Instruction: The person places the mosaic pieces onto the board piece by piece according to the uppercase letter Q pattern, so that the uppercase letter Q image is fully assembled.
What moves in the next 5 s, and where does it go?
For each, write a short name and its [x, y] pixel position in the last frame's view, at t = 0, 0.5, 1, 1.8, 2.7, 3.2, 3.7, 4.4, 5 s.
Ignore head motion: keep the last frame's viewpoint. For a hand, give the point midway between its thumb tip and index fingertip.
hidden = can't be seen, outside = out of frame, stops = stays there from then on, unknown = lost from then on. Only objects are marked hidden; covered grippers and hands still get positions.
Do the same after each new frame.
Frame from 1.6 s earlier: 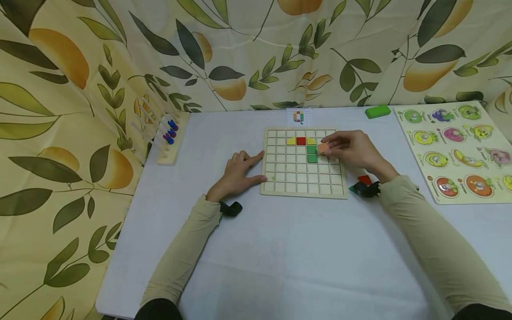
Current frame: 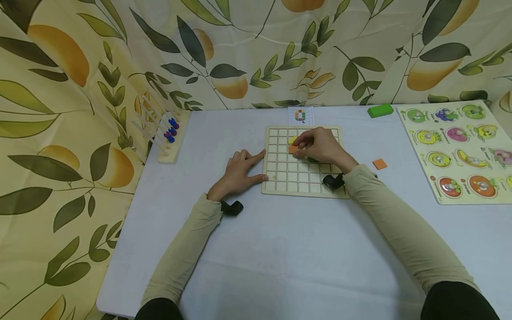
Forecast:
orange square tile: [380, 164] [380, 164] [380, 164] hidden hidden [375, 163] [373, 165] [359, 152] [329, 148]
right hand: [303, 150] [302, 150] [302, 149] [326, 144] [382, 158] [383, 161] [380, 164] [363, 149] [339, 148]

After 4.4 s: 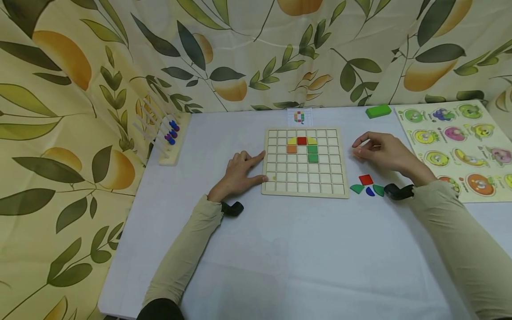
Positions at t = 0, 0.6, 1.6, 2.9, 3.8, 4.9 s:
orange square tile: [357, 152] [328, 149] [295, 157] stops
right hand: [361, 149] [337, 148] [304, 157] [303, 158] [328, 154] [368, 187]

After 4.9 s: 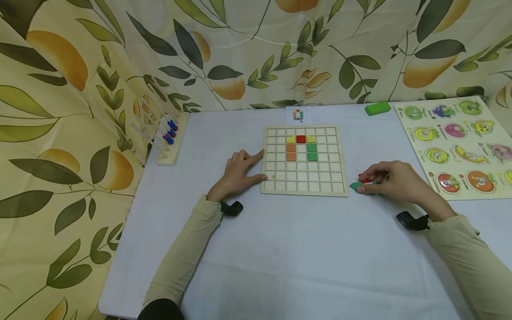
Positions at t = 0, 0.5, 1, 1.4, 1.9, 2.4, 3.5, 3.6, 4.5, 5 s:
green quarter-circle tile: [355, 186] [355, 184] [353, 182] [351, 182] [355, 175] [348, 165] [305, 159] [303, 160] [291, 165] [290, 165]
right hand: [367, 185] [366, 181] [364, 186] [362, 186] [367, 176] [360, 165] [317, 159] [315, 159] [303, 166] [302, 166]

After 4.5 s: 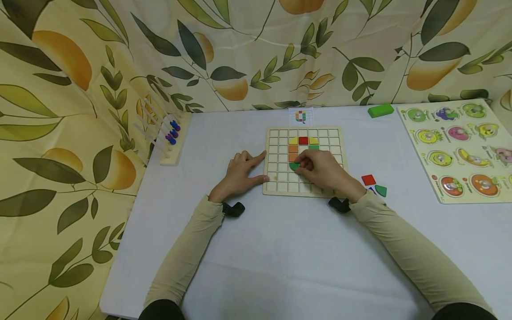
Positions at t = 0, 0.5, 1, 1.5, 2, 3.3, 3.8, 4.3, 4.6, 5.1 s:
red square tile: [369, 180] [369, 180] [369, 180] [369, 180] [369, 180] [364, 169] [350, 167] [336, 161] [325, 163] [312, 166]
right hand: [305, 168] [304, 167] [308, 167] [345, 164] [376, 173] [370, 165] [358, 167] [347, 162] [335, 164] [322, 166]

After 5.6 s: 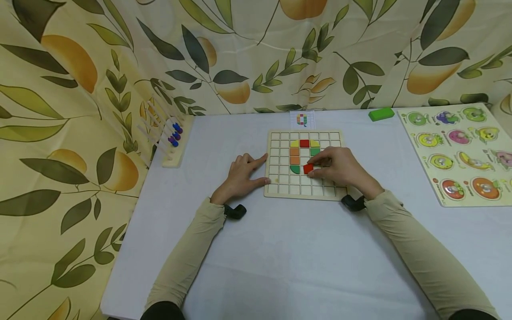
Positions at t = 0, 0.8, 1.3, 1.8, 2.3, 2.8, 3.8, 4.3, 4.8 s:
right hand: [318, 170] [315, 171] [316, 170] [339, 172] [379, 183] [389, 195] [386, 188] [389, 190] [393, 185]

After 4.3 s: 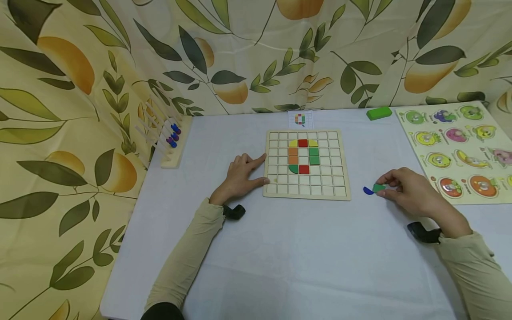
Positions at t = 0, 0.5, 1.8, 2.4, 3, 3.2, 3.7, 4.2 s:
green quarter-circle tile: [378, 188] [379, 184] [338, 165] [321, 166] [315, 169] stops
right hand: [387, 189] [391, 184] [348, 165] [331, 166] stops

